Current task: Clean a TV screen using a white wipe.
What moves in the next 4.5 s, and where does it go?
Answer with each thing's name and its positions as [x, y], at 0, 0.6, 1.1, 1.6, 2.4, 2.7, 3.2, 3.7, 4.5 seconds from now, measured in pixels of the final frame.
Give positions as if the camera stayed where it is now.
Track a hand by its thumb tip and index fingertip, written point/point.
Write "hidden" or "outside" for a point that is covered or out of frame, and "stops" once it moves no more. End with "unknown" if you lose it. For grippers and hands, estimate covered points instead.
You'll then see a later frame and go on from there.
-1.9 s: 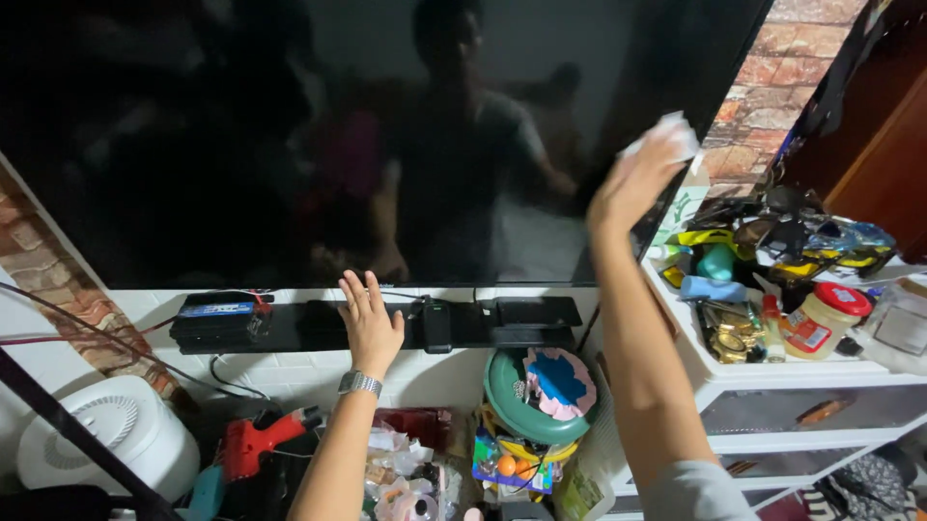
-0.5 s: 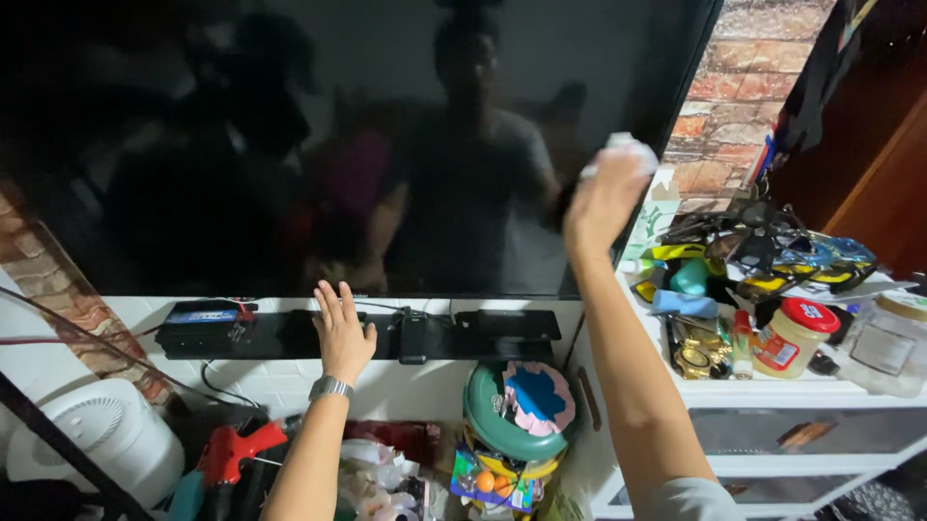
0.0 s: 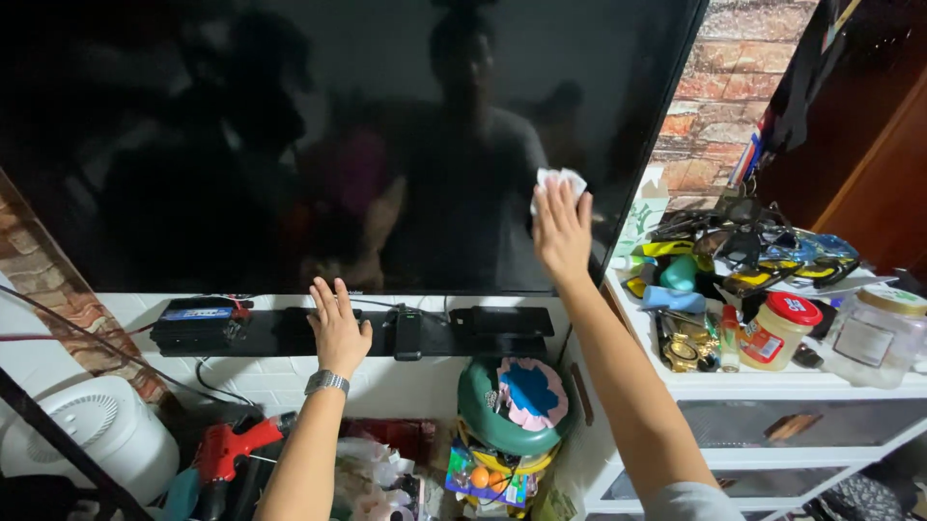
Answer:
white wipe: [561, 187] [635, 146] [634, 147] [622, 149] [590, 195] [628, 140] [590, 181] [562, 217] [524, 264]
right hand: [548, 212]/[552, 182] [598, 173]/[617, 140] [598, 174]/[618, 141] [589, 189]/[604, 149] [570, 220]/[584, 186] [598, 182]/[613, 139] [572, 214]/[576, 175] unknown

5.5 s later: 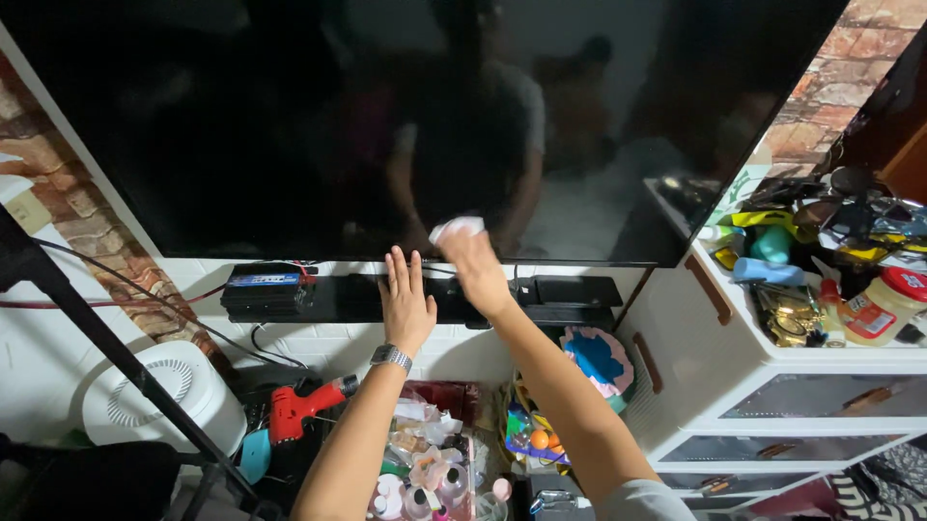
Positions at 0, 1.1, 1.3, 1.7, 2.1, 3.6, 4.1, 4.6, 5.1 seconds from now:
white wipe: [458, 232] [676, 219] [614, 232] [505, 243] [590, 158] outside outside [435, 19] [432, 32]
right hand: [465, 258]/[454, 231] [651, 245]/[679, 213] [589, 251]/[607, 227] [518, 266]/[503, 245] [566, 195]/[588, 156] [486, 39]/outside [490, 48]/outside [448, 62]/[437, 6] [445, 78]/[424, 29]

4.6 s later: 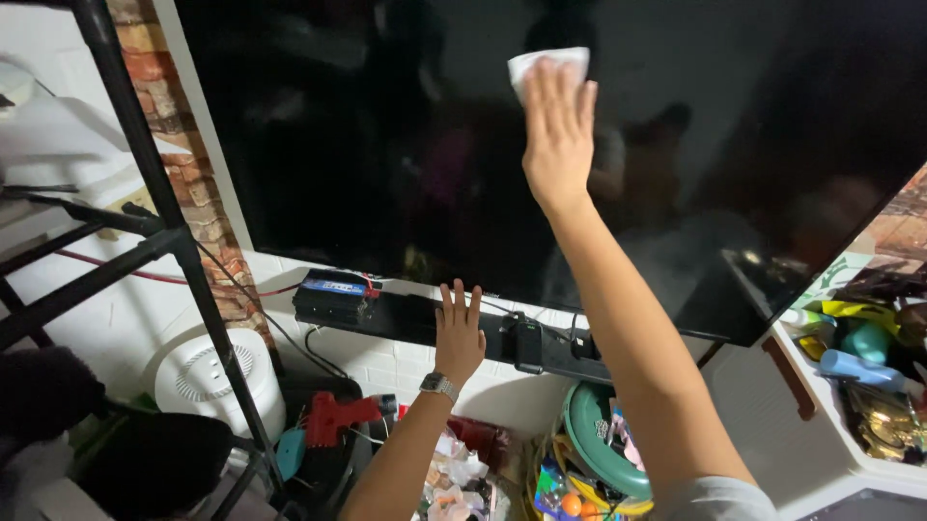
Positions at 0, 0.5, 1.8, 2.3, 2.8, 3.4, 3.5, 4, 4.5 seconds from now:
white wipe: [549, 72] [544, 83] [577, 2] [793, 18] [696, 112] [610, 194] [545, 234] [721, 279] [580, 262]
right hand: [553, 111]/[554, 62] [547, 125]/[537, 80] [573, 36]/outside [803, 23]/outside unknown

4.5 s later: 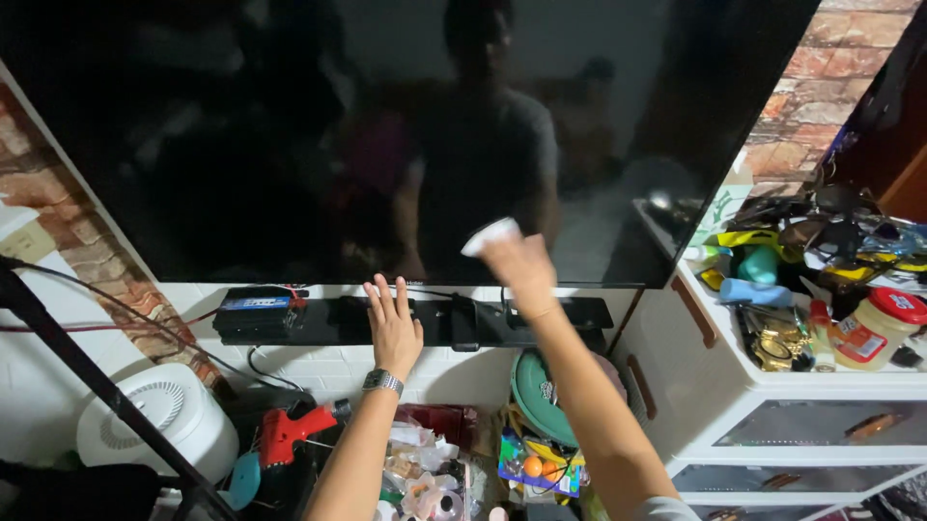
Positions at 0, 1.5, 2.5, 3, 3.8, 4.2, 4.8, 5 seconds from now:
white wipe: [492, 237] [446, 324] [221, 133] [200, 92] [162, 18] [99, 183] [416, 339] [430, 341]
left hand: [418, 320]/[398, 276] [428, 317]/[430, 334] [249, 148]/[213, 116] unknown
right hand: [506, 260]/[492, 240] [482, 323]/[475, 310] [467, 315]/[459, 313] [475, 307]/[467, 305] [474, 325]/[465, 321] [476, 333]/[467, 330] [446, 355]/[443, 349] [428, 354]/[426, 346]

